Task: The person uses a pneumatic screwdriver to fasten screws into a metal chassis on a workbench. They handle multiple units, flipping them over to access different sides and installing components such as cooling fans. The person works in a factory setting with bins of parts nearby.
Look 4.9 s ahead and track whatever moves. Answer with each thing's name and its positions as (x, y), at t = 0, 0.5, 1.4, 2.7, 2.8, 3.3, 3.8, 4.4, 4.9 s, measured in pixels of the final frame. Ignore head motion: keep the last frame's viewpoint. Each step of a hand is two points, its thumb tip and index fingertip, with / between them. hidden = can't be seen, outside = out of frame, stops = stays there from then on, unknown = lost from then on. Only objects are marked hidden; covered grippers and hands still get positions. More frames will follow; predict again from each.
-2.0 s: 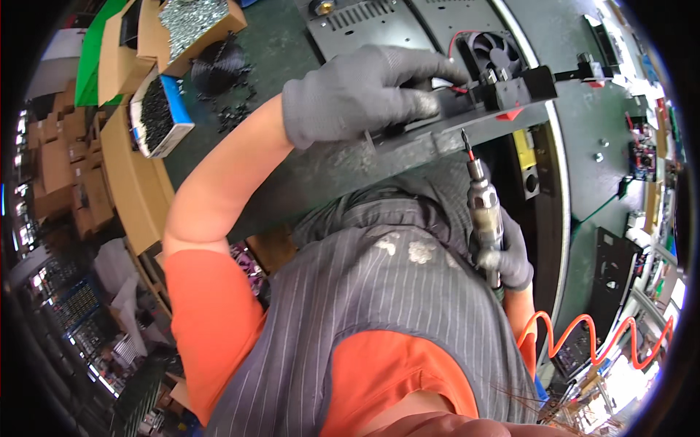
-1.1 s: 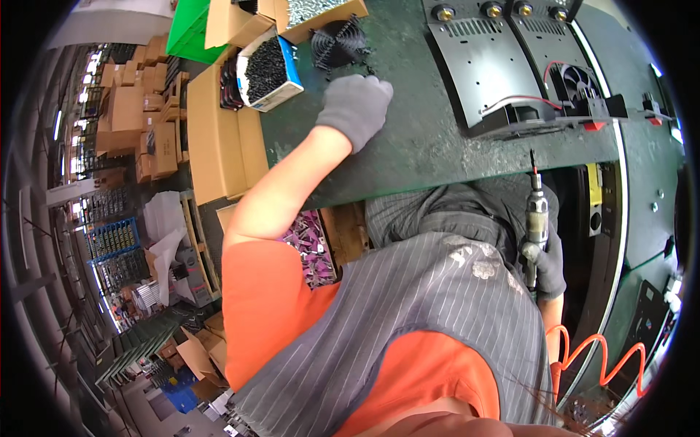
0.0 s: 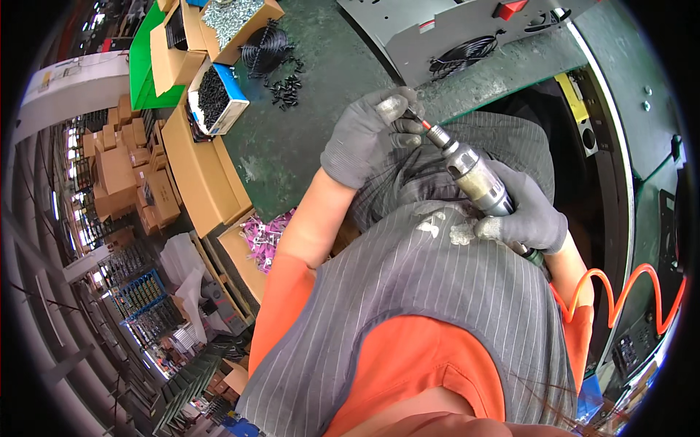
pneumatic screwdriver: (478, 180) (524, 173) (495, 164) (469, 187) (470, 186) (473, 192) (487, 167) (484, 163) (490, 168)
grey metal chassis with red switch: (437, 27) (437, 27) (411, 61) (431, 40) (431, 40) (431, 40) (436, 38) (437, 37) (409, 22)
small black screw: (409, 110) (480, 69) hidden hidden hidden hidden hidden hidden hidden
small black screw: hidden hidden hidden (382, 110) (387, 112) (398, 123) (434, 81) (434, 80) hidden
left hand: (395, 100)/(410, 94) (442, 93)/(400, 53) (447, 76)/(429, 46) (368, 111)/(382, 103) (375, 112)/(390, 105) (386, 119)/(401, 111) (421, 97)/(414, 58) (418, 95)/(415, 66) (316, 85)/(311, 69)
right hand: (479, 235)/(467, 175) (525, 230)/(509, 169) (487, 214)/(481, 148) (474, 241)/(464, 177) (470, 242)/(464, 181) (478, 247)/(464, 186) (479, 205)/(479, 157) (475, 197)/(474, 154) (488, 207)/(485, 167)

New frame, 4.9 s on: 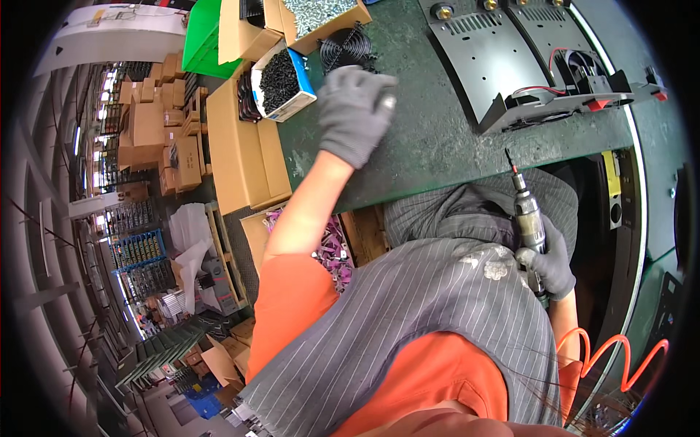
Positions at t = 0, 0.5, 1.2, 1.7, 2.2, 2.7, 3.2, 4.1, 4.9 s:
pneumatic screwdriver: (529, 222) (531, 227) (532, 242) (546, 247) (561, 208) (561, 213) (558, 215) (511, 219) (500, 219)
small black screw: hidden hidden (497, 156) (514, 161) (542, 118) hidden hidden hidden hidden
left hand: (394, 102)/(393, 85) (376, 84)/(376, 80) (487, 149)/(497, 149) (493, 173)/(495, 171) (486, 111)/(502, 80) (445, 65)/(448, 36) (355, 99)/(352, 92) (411, 111)/(426, 113) (437, 130)/(449, 130)
right hand: (520, 257)/(524, 220) (524, 268)/(524, 220) (523, 290)/(525, 231) (543, 294)/(537, 236) (553, 239)/(552, 198) (554, 247)/(552, 204) (547, 246)/(550, 211) (503, 268)/(501, 212) (497, 270)/(490, 209)

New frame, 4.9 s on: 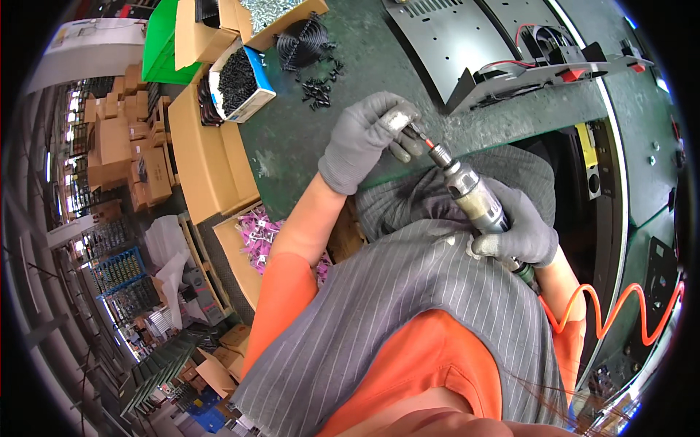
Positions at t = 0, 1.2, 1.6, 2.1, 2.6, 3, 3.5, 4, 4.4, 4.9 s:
pneumatic screwdriver: (476, 200) (535, 226) (558, 229) (620, 185) (625, 157) (624, 158) (630, 166) (637, 185) (634, 171) (587, 168)
black wire fan grille: hidden (432, 164) (510, 143) (582, 78) (587, 76) hidden hidden hidden hidden hidden
black cooling fan: (549, 43) (549, 43) (549, 43) (549, 43) (549, 43) (559, 54) (580, 72) (596, 80) (595, 83) (557, 70)
small black screw: (411, 125) (491, 127) (537, 131) (603, 83) hidden hidden hidden hidden hidden hidden
left hand: (402, 114)/(415, 113) (436, 148)/(436, 128) (523, 159)/(526, 136) (569, 106)/(586, 81) (609, 152)/(630, 138) (537, 31)/(525, 27) (578, 70)/(578, 59) (592, 65)/(594, 55) (591, 67)/(601, 58) (581, 64)/(581, 52)
right hand: (478, 253)/(464, 191) (528, 278)/(523, 219) (550, 279)/(547, 220) (615, 218)/(607, 174) (627, 193)/(613, 158) (624, 195)/(611, 160) (633, 203)/(618, 170) (634, 212)/(623, 179) (630, 204)/(622, 168) (584, 197)/(577, 160)

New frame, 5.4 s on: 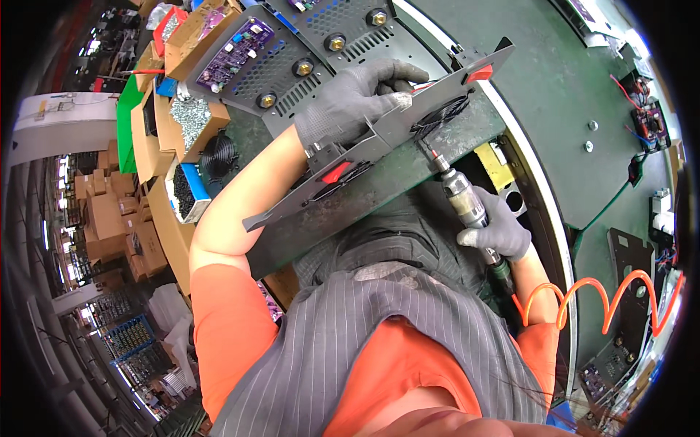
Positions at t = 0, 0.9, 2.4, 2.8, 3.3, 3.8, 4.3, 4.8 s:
pneumatic screwdriver: (467, 204) (469, 209) (441, 271) (469, 232) (461, 216) (463, 206) (467, 214) (466, 209)
grey metal chassis with red switch: (394, 60) (398, 75) (398, 75) (398, 75) (398, 83) (394, 114) (404, 121) (403, 77)
black cooling fan: (405, 93) (392, 112) stops
small black screw: hidden hidden (383, 209) (428, 138) (413, 125) (409, 119) hidden hidden
left hand: (412, 104)/(424, 80) (234, 210)/(229, 202) (375, 200)/(387, 196) (401, 165)/(422, 132) (414, 114)/(384, 109) (371, 93)/(387, 94) (374, 87)/(374, 88) (386, 87)/(396, 71)
right hand: (461, 244)/(457, 199) (460, 235)/(463, 205) (443, 317)/(433, 265) (464, 278)/(457, 220) (458, 262)/(448, 205) (467, 254)/(452, 194) (466, 261)/(450, 204) (467, 261)/(456, 202)

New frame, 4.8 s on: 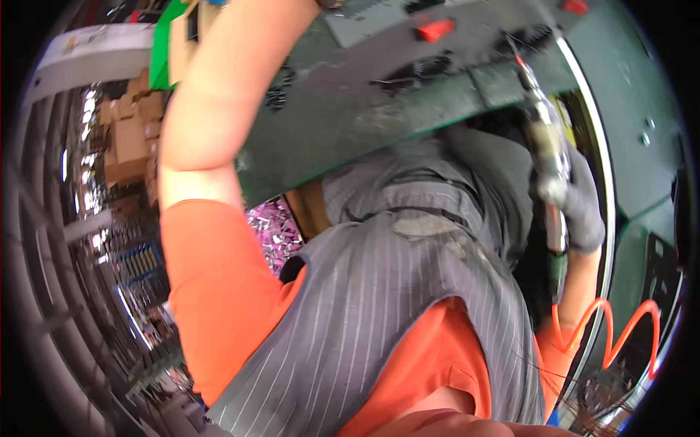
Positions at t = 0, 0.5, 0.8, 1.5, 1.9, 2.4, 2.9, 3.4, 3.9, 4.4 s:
pneumatic screwdriver: (546, 142) (509, 166) (507, 169) (493, 203) (513, 204) (530, 156) (529, 153) (517, 169) (514, 166) (480, 199)
grey metal chassis with red switch: (509, 24) (509, 24) (509, 24) (509, 24) (509, 24) outside (482, 3) stops
small black screw: hidden hidden hidden (442, 114) (461, 109) (490, 64) hidden hidden hidden hidden
left hand: outside (284, 110)/(275, 104) (287, 100)/(280, 96) (424, 104)/(442, 106) (462, 113)/(475, 114) (511, 18)/(509, 1) outside (276, 109)/(269, 101) (271, 90)/(270, 88) (390, 130)/(406, 139)
right hand: (545, 195)/(530, 138) (498, 196)/(504, 163) (502, 200)/(505, 167) (482, 255)/(479, 192) (503, 249)/(489, 189) (513, 187)/(514, 144) (520, 186)/(516, 142) (508, 197)/(513, 162) (505, 195)/(512, 164) (481, 246)/(478, 194)

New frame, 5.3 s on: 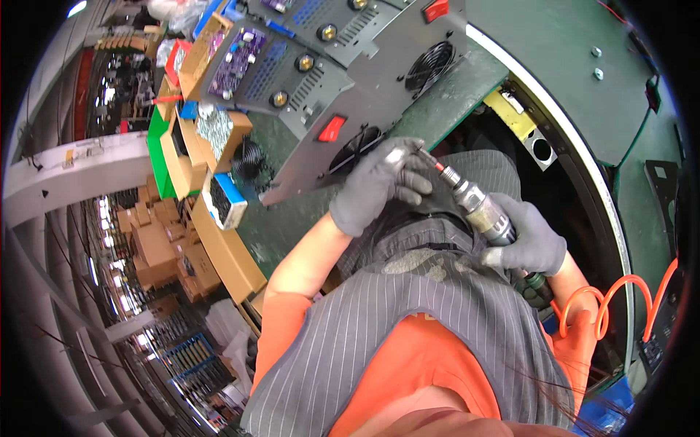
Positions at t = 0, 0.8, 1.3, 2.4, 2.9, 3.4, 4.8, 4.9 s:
pneumatic screwdriver: (485, 213) (523, 111) (589, 199) (566, 145) stops
grey metal chassis with red switch: (310, 109) (310, 109) (310, 109) (308, 56) (409, 17) (478, 34) (470, 32) (460, 28)
grey metal chassis with red switch: (383, 44) (379, 29) (382, 30) outside outside outside outside outside
black wire fan grille: (431, 68) (431, 66) (431, 67) outside outside outside outside outside
pink ribbon cable: hidden hidden hidden hidden hidden hidden (182, 52) (240, 49)
small black screw: (420, 150) (451, 65) hidden hidden hidden hidden hidden hidden
left hand: (403, 152)/(421, 152) (404, 62)/(398, 58) (405, 55)/(398, 53) outside outside (212, 59)/(211, 56) (180, 57)/(181, 53) (219, 45)/(222, 40)
right hand: (487, 259)/(482, 202) (509, 155)/(507, 125) (575, 227)/(577, 208) (584, 61)/(583, 54) (654, 206)/(647, 186) (484, 64)/(485, 64) (472, 35)/(465, 30) (465, 31)/(455, 26)

